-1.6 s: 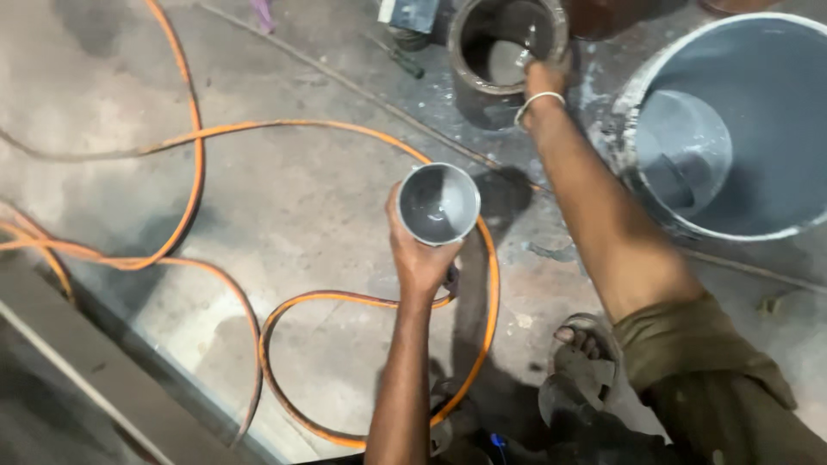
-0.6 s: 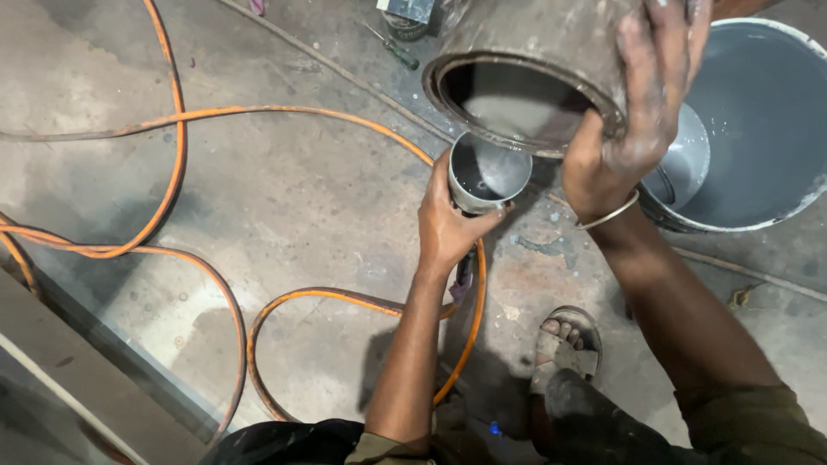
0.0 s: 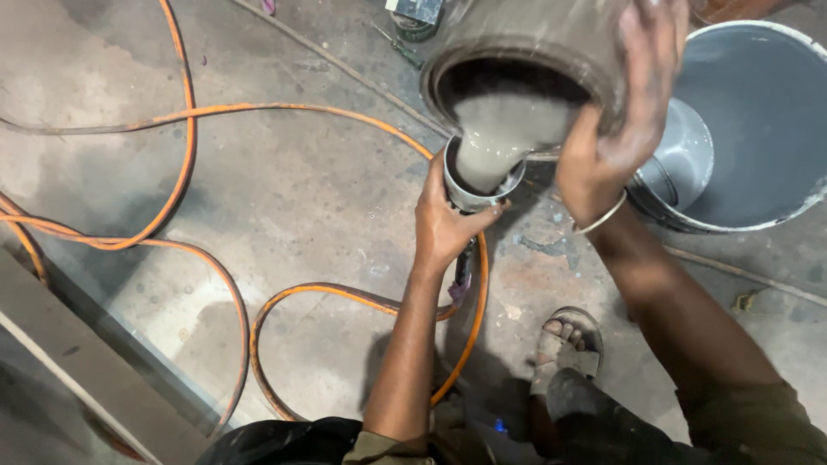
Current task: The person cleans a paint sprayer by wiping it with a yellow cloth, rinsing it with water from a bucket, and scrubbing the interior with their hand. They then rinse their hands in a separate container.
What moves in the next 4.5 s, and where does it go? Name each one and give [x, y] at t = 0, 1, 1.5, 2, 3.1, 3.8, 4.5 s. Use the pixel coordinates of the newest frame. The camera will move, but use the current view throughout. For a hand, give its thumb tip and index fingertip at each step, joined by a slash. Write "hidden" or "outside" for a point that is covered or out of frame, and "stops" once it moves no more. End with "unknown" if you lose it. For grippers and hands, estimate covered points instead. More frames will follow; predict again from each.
metal paint spray gun with cup: [481, 181] [515, 204] [511, 210] [508, 213] [517, 214] [527, 204] [514, 206]
open brown metal can: [527, 70] [497, 65] stops
left hand: [504, 206]/[458, 141] [516, 237]/[485, 169] [523, 240]/[490, 177] [520, 243]/[489, 175] [528, 244]/[496, 176] [531, 246]/[496, 178] [519, 243]/[487, 174]
right hand: [606, 99]/[633, 30] [524, 263]/[519, 236] [510, 216]/[521, 198] [559, 228]/[561, 223] [489, 231]/[510, 212] [506, 228]/[539, 224] [555, 249]/[555, 228]

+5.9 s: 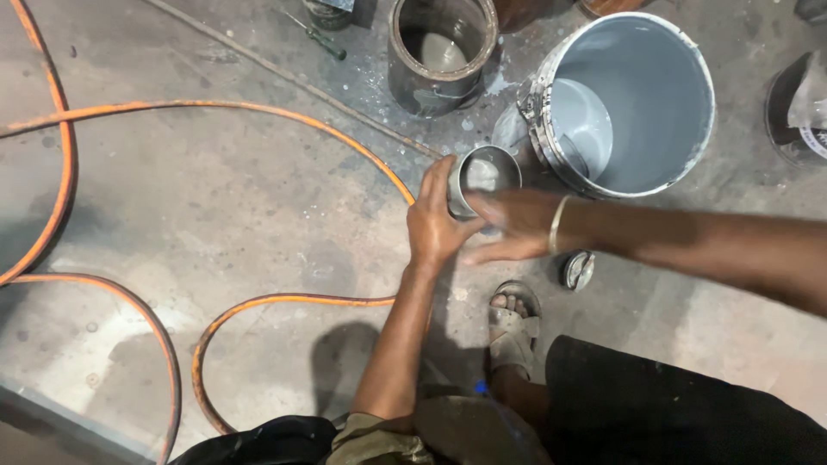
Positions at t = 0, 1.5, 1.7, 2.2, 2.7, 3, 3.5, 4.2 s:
metal paint spray gun with cup: [481, 183] [509, 164] [516, 174] [516, 178] [472, 177] [469, 176] [464, 170] [488, 169]
left hand: [482, 214]/[450, 155] [536, 204]/[487, 132] [498, 203]/[448, 152] [468, 177]/[458, 164] [432, 187]/[432, 182] [429, 187]/[428, 182] [426, 185]/[426, 182] [422, 167]/[416, 160]
right hand: [472, 250]/[469, 206] [449, 228]/[458, 207] [468, 216]/[476, 202] [471, 217]/[479, 203] [445, 222]/[449, 206] [442, 222]/[446, 206] [435, 222]/[448, 200] [454, 218]/[445, 201]

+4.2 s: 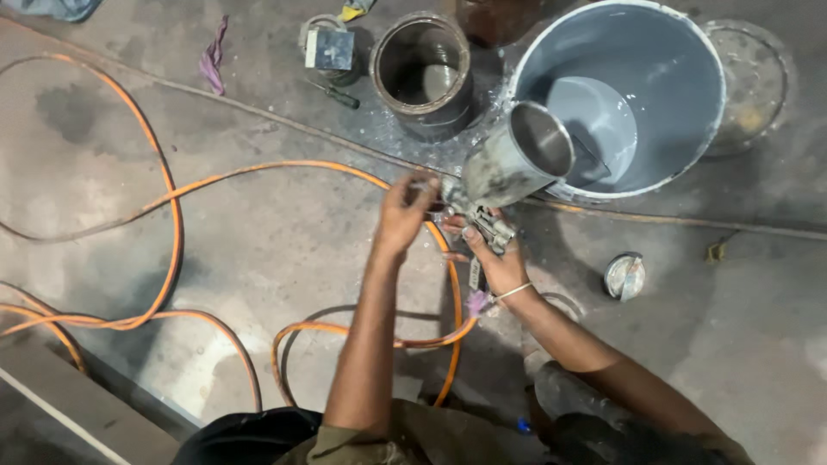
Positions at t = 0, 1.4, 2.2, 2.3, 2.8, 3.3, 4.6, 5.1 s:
metal paint spray gun with cup: [501, 174] [504, 207] [511, 222] [508, 215] [379, 89] outside outside outside
small round spray cup lid: [625, 275] [610, 266] [508, 223] [502, 214] [372, 62] outside outside outside
large paint-stained bucket lid: [747, 88] [747, 88] [747, 88] [747, 88] [747, 88] [747, 88] [576, 115] [600, 112]
left hand: [434, 185]/[434, 178] [518, 238]/[468, 156] [519, 261]/[497, 166] [520, 256]/[484, 161] [406, 120]/[326, 42] outside [402, 1]/outside [538, 90]/[498, 97]
right hand: [470, 230]/[464, 213] [591, 292]/[600, 239] [543, 287]/[484, 201] [516, 278]/[480, 177] [483, 113]/[477, 32] outside [570, 241]/[560, 217] [602, 152]/[633, 83]

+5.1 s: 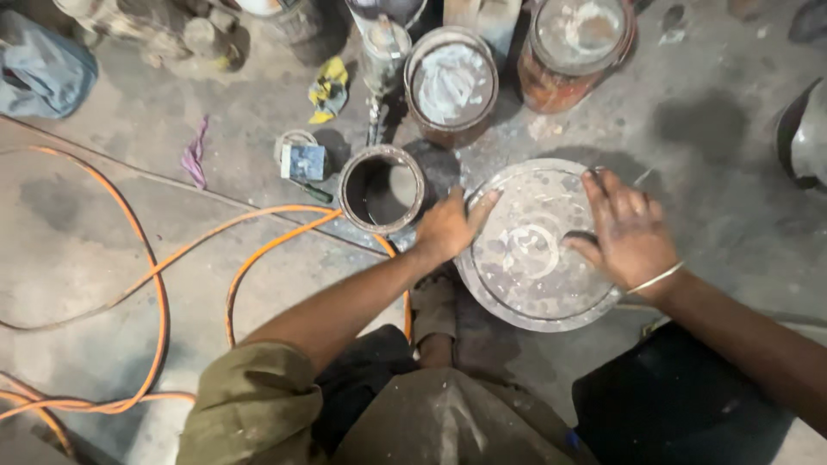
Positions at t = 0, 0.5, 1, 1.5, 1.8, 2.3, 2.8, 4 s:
open brown metal can: [384, 190] [384, 190] [384, 190] [384, 190] [384, 190] [386, 203] [475, 245] [447, 180]
large grey paint bucket: [543, 248] [548, 236] [570, 202] [626, 146] [622, 155] stops
large paint-stained bucket lid: [545, 243] [548, 234] [573, 197] [634, 139] [633, 149] stops
left hand: [497, 195]/[464, 193] [492, 207]/[466, 195] [518, 159]/[487, 166] [550, 95]/[533, 89] [398, 169]/[374, 147] [355, 189]/[346, 170] [475, 226]/[482, 216] [464, 145]/[497, 155]
right hand: [566, 249]/[587, 186] [613, 203]/[625, 180] [648, 172]/[654, 176] [692, 136]/[725, 146] [578, 148]/[541, 144] [426, 178]/[420, 179] [469, 200]/[471, 190] [507, 163]/[500, 178]

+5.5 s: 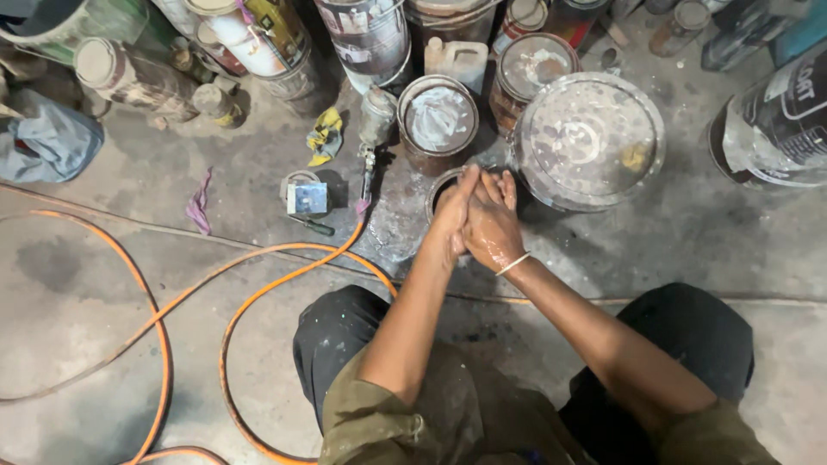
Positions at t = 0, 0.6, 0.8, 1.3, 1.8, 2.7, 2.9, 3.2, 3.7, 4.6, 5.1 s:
left hand: [470, 168]/[494, 177] [458, 165]/[482, 156] [478, 174]/[491, 167] [522, 180]/[505, 152] [549, 204]/[512, 162] [507, 186]/[520, 161] [541, 212]/[521, 199] [478, 169]/[504, 182] [496, 165]/[505, 171] [547, 148]/[516, 107] [531, 139]/[508, 113]
right hand: [465, 217]/[465, 183] [470, 194]/[468, 162] [485, 185]/[483, 156] [520, 176]/[495, 160] [514, 164]/[479, 160] [515, 179]/[498, 165] [512, 166]/[501, 160] [487, 199]/[483, 180] [489, 203]/[487, 164] [535, 123]/[494, 98] [522, 149]/[488, 133]

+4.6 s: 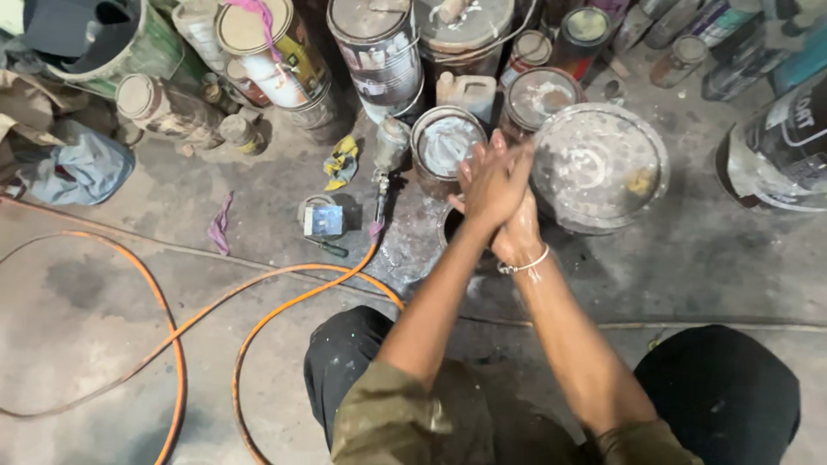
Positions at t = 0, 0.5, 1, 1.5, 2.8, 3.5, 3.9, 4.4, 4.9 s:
open brown metal can: [457, 227] [457, 227] [457, 227] [457, 227] [471, 219] [510, 213] [517, 206] [485, 173] [485, 173]
left hand: [547, 180]/[517, 141] [532, 171]/[511, 147] [524, 209]/[517, 163] [505, 206]/[502, 193] [449, 190]/[441, 186] [499, 234]/[498, 231] [515, 249]/[515, 246] [478, 181]/[494, 188] [475, 210]/[482, 218]
right hand: [536, 157]/[497, 132] [524, 181]/[492, 165] [515, 192]/[490, 175] [515, 204]/[505, 217] [493, 213]/[479, 206] [456, 257]/[455, 241] [465, 264]/[466, 264] [511, 192]/[506, 191] [457, 210]/[449, 222]

